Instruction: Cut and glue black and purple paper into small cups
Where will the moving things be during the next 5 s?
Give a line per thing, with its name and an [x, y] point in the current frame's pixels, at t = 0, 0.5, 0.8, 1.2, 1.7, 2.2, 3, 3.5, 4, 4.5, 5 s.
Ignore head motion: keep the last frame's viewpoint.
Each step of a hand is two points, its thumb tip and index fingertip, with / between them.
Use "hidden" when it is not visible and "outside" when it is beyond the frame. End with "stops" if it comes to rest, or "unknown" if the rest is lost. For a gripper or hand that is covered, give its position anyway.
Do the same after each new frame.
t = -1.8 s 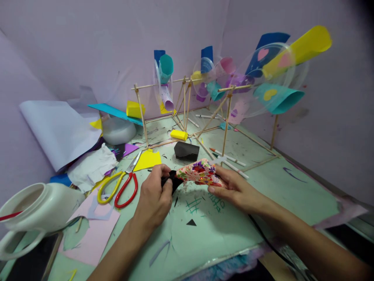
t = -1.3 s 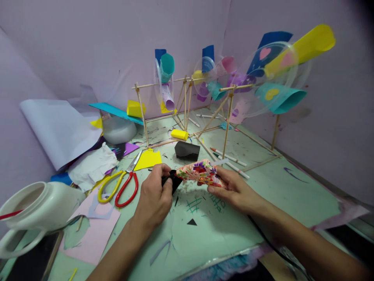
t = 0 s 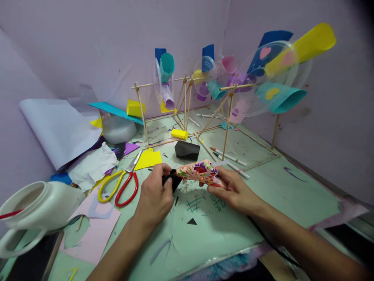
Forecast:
floral hot glue gun: [202, 173] [218, 167] [282, 157] [247, 143] [245, 146] stops
black paper tube: [174, 181] [174, 179] [169, 179] [167, 178] [173, 188] [174, 190] [176, 191] stops
left hand: [170, 178]/[171, 173] [170, 178]/[170, 173] [169, 178]/[167, 173] [161, 183]/[165, 176] [169, 187]/[174, 190] [171, 190]/[173, 194] [171, 189]/[181, 190] [173, 190]/[186, 189] [173, 190]/[184, 192] stops
right hand: [207, 186]/[201, 179] [225, 186]/[216, 173] [279, 172]/[284, 174] [251, 148]/[250, 146] [192, 179]/[181, 162] [183, 191]/[184, 185] [183, 189]/[187, 184] stops

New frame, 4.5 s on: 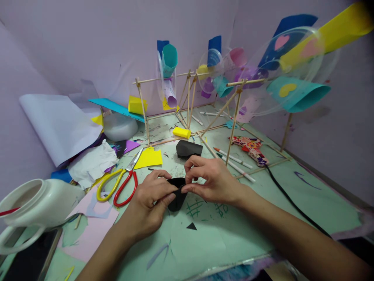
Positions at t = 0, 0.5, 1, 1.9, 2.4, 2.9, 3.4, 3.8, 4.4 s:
black paper tube: [177, 194] [177, 194] [178, 194] [179, 194] [178, 195] [178, 195] [179, 194] [179, 187] [175, 186]
left hand: [173, 194]/[183, 196] [173, 194]/[183, 196] [174, 194]/[184, 197] [174, 195]/[182, 198] [174, 194]/[182, 197] [174, 193]/[183, 196] [175, 192]/[186, 194] [169, 205]/[181, 200] [174, 209]/[182, 204]
right hand: [182, 189]/[187, 185] [183, 190]/[188, 186] [184, 193]/[186, 180] [183, 193]/[186, 178] [184, 194]/[186, 180] [183, 194]/[184, 180] [182, 192]/[186, 181] [187, 198]/[191, 185] [190, 199]/[192, 194]

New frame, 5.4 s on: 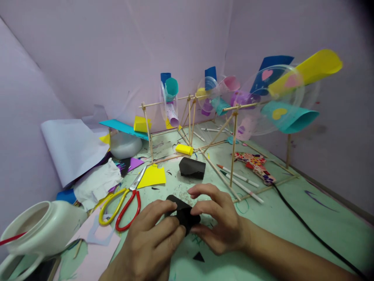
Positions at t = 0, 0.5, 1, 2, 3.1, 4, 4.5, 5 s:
black paper tube: [183, 213] [184, 213] [188, 219] [177, 209] [182, 210] [182, 213] [184, 209] [181, 201]
left hand: [177, 239]/[188, 230] [172, 233]/[184, 230] [173, 238]/[186, 236] [171, 214]/[173, 215] [178, 214]/[177, 218] [178, 214]/[177, 223] [175, 210]/[177, 210] [181, 218]/[176, 189]
right hand: [196, 229]/[193, 214] [192, 227]/[189, 202] [194, 230]/[181, 203] [180, 226]/[177, 209] [182, 222]/[181, 206] [183, 227]/[181, 205] [183, 221]/[181, 203] [187, 218]/[176, 194]

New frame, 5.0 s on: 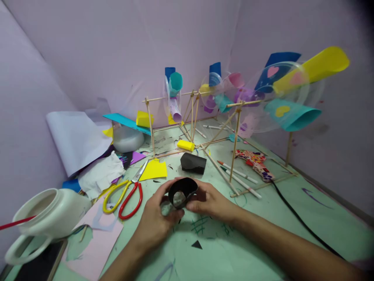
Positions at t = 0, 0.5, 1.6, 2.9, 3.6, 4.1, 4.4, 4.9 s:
black paper tube: [182, 193] [182, 193] [180, 190] hidden [181, 192] [187, 187] stops
left hand: [182, 209]/[177, 182] [181, 203]/[181, 205] [180, 199]/[179, 200] unknown
right hand: [187, 208]/[177, 186] [205, 174]/[201, 164] [190, 193]/[195, 174] [200, 199]/[199, 173] [186, 222]/[187, 196] [191, 196]/[192, 199] [191, 198]/[194, 202] [192, 198]/[188, 198]

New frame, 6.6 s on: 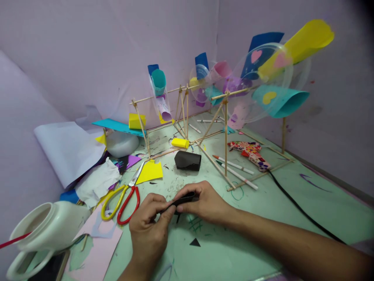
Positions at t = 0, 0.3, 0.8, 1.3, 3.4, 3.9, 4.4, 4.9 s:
black paper tube: [180, 201] [178, 203] [179, 207] [167, 191] [185, 189] [188, 182] [188, 189] [189, 190]
scissors with red and yellow handles: [127, 190] [127, 190] [127, 190] [127, 190] [140, 196] [152, 198] [157, 200] [157, 202]
left hand: [174, 207]/[174, 209] [171, 203]/[172, 208] [169, 201]/[170, 203] [175, 199]/[173, 182] [146, 199]/[148, 185] [149, 207]/[154, 181] [150, 207]/[160, 184] [153, 208]/[160, 187]
right hand: [176, 211]/[173, 202] [179, 202]/[175, 202] [177, 210]/[177, 210] [179, 213]/[167, 185] [184, 182]/[183, 184] [187, 177]/[185, 176] [183, 186]/[181, 184] [184, 187]/[181, 186]

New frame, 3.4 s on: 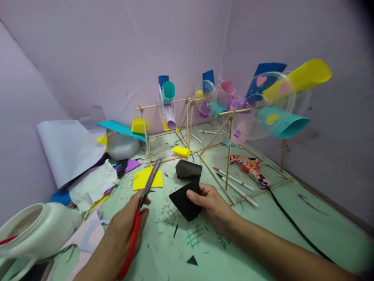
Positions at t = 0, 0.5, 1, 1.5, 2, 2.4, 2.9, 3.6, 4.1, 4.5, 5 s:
black paper tube: [186, 201] [190, 194] [190, 201] [191, 202] [191, 201] [187, 199] [183, 204] [174, 221] [180, 211] [179, 215] [178, 214]
scissors with red and yellow handles: [141, 205] [152, 207] [157, 210] [157, 213] [158, 212] [148, 205] [122, 193] [119, 198] stops
left hand: [146, 208]/[148, 193] [147, 216]/[155, 189] [148, 217]/[160, 193] [152, 218]/[160, 196] [152, 217]/[163, 198] [147, 209]/[154, 193] [126, 195]/[119, 184] [188, 246]/[188, 210] [179, 228]/[180, 207] [175, 220]/[177, 212] [171, 214]/[174, 206]
right hand: [186, 193]/[185, 195] [190, 189]/[187, 187] [185, 197]/[183, 194] [185, 199]/[183, 197] [185, 197]/[184, 197] [186, 193]/[185, 193] [184, 200]/[181, 195] [179, 232]/[168, 192] [174, 234]/[170, 192] [177, 220]/[177, 211] [177, 214]/[177, 209]

